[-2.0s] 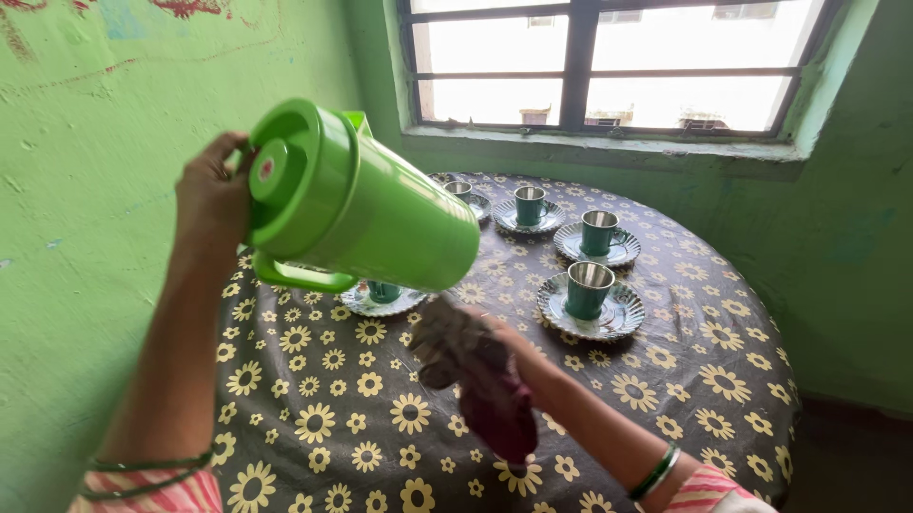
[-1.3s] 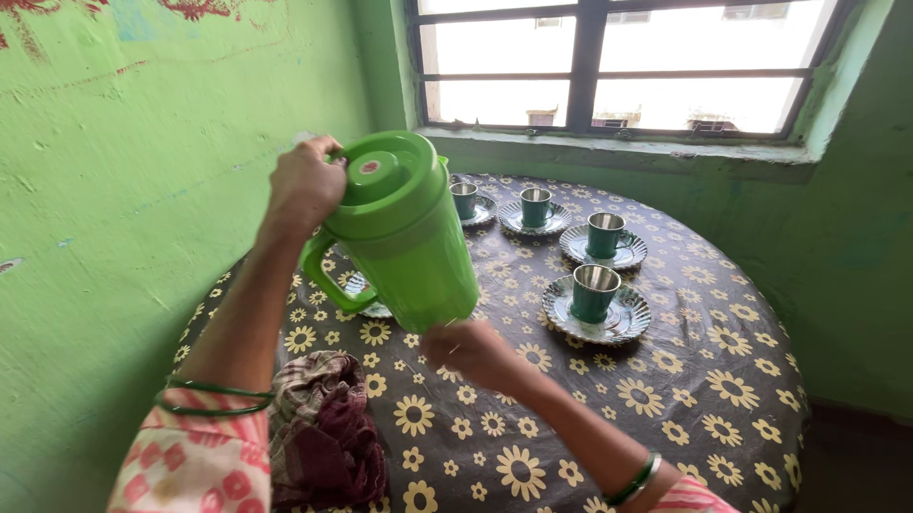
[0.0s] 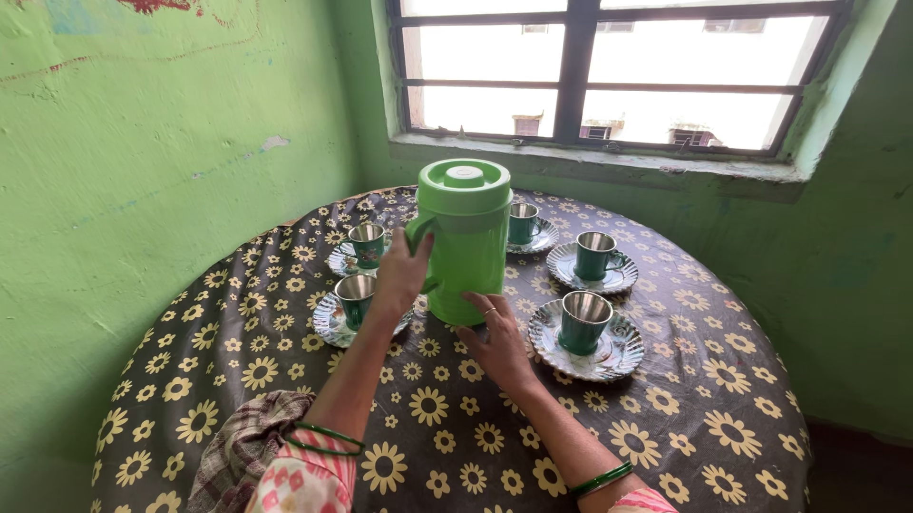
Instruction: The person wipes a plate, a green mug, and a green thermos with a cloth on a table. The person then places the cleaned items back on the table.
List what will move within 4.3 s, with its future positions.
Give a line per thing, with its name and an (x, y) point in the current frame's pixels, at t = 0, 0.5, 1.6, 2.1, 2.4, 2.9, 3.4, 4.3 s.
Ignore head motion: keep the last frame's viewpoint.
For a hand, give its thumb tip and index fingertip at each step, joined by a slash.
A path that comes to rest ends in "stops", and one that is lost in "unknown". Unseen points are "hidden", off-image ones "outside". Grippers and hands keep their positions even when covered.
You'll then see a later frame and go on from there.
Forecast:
maroon checked cloth: (250, 453) (250, 453) (250, 453) (247, 494) (220, 465) (215, 438) stops
green steel cup: (583, 322) (583, 322) (521, 341) (496, 345) stops
fluted patterned saucer: (585, 343) (585, 343) (525, 365) (500, 369) stops
green steel cup: (593, 256) (593, 256) (591, 268) (595, 264) (595, 264) (593, 271) (590, 282) (588, 282)
fluted patterned saucer: (592, 271) (592, 271) (592, 271) (592, 271) (593, 282) (590, 287) (588, 298) (585, 298)
fluted patterned saucer: (351, 319) (351, 319) (351, 319) (351, 319) (351, 319) (355, 338) (370, 332) (376, 325)
left hand: (424, 234)/(406, 233) (438, 237)/(427, 234) (463, 355)/(468, 335) (355, 451)/(365, 416) (293, 412)/(323, 377) (380, 374)/(381, 361) (385, 379)/(385, 357) (451, 392)/(442, 347)
right hand: (458, 330)/(468, 293) (455, 338)/(473, 289) (576, 275)/(574, 260) (569, 320)/(572, 304) (559, 323)/(570, 305) (558, 324)/(575, 306) (553, 337)/(571, 325) (529, 331)/(528, 300)

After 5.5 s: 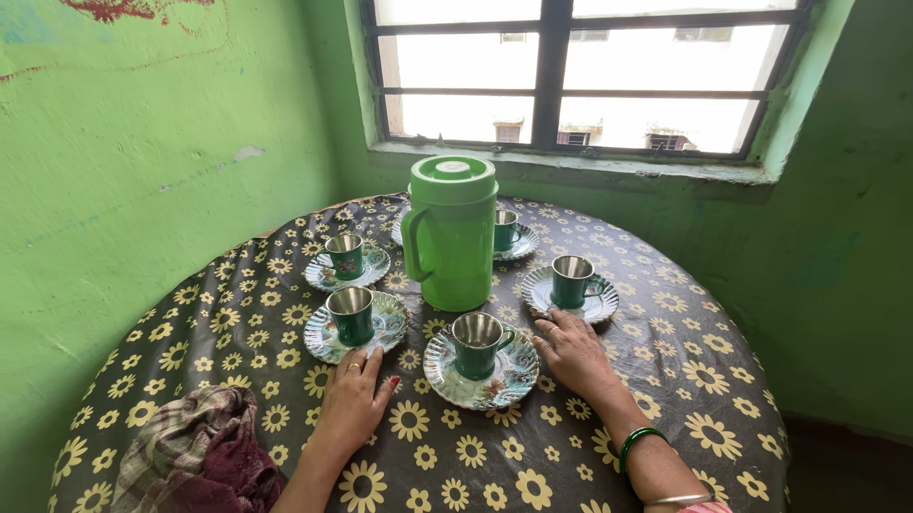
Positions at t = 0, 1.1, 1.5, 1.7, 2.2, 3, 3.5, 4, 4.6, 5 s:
left hand: (394, 379)/(375, 347) (330, 283)/(322, 276) (339, 280)/(332, 280) (342, 280)/(334, 278) (393, 213)/(378, 204) (398, 212)/(407, 191) (395, 231)/(390, 200) (398, 362)/(391, 348) (421, 374)/(404, 342) (427, 382)/(408, 347)
right hand: (535, 340)/(540, 321) (538, 335)/(540, 320) (537, 336)/(540, 322) (537, 335)/(541, 322) (539, 334)/(542, 321) (537, 335)/(541, 324) (539, 333)/(540, 321) (538, 339)/(539, 321) (530, 333)/(528, 313) (524, 347)/(522, 316)

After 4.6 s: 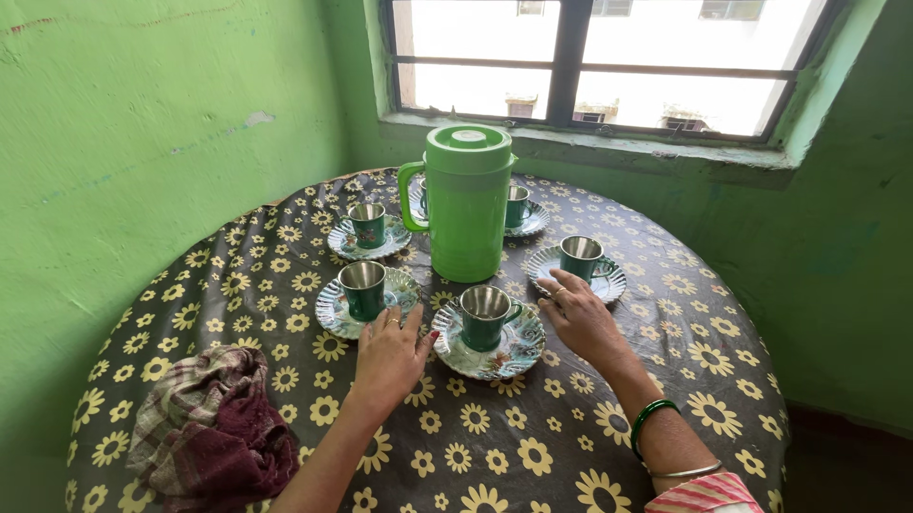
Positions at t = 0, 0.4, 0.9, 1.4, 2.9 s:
left hand: (432, 337)/(415, 305) (437, 345)/(419, 310) (444, 355)/(429, 313) stops
right hand: (542, 303)/(541, 282) (535, 316)/(535, 285) stops

